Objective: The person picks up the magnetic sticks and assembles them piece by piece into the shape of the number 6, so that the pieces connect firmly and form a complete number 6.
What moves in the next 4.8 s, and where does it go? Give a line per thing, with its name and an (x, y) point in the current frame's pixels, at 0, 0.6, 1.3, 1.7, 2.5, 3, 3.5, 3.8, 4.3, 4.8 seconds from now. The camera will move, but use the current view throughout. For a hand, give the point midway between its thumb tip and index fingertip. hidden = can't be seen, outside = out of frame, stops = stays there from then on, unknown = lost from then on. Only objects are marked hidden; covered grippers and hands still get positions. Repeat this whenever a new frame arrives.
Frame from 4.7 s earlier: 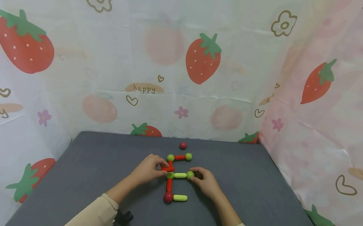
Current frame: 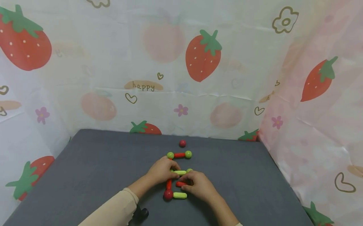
red magnetic stick: (181, 185) (182, 185) (191, 176) (197, 178) (194, 181) (193, 182) stops
right hand: (177, 179) (178, 180) (186, 171) (193, 174) (191, 175) (189, 176) stops

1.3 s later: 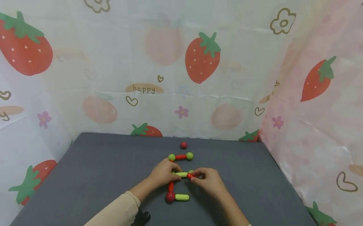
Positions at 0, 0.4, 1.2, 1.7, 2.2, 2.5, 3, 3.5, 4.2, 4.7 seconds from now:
red magnetic stick: (192, 178) (198, 180) (196, 183) (194, 184) stops
left hand: (180, 172) (180, 171) (180, 171) (180, 171) (179, 171) (180, 171) (178, 169) (175, 176) (180, 193) (180, 193)

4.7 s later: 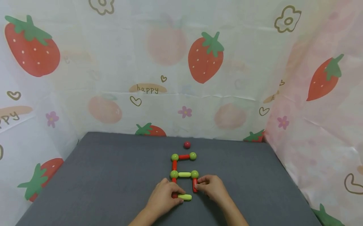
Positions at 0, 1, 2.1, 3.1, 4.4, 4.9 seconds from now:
dark red magnetic ball: (187, 145) (187, 145) (187, 145) (187, 144) (191, 158) (194, 172)
right hand: (192, 179) (190, 140) (185, 142) (184, 139) (189, 154) (190, 167)

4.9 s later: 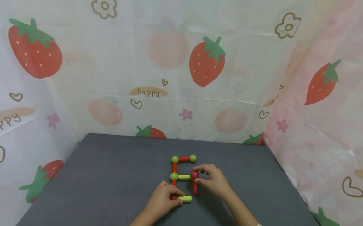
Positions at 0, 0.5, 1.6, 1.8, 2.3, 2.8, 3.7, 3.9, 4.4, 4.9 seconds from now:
dark red magnetic ball: (195, 175) (197, 188) (197, 199) stops
right hand: (191, 171) (193, 183) (192, 193) (193, 194) (193, 185) (191, 179) (192, 185) stops

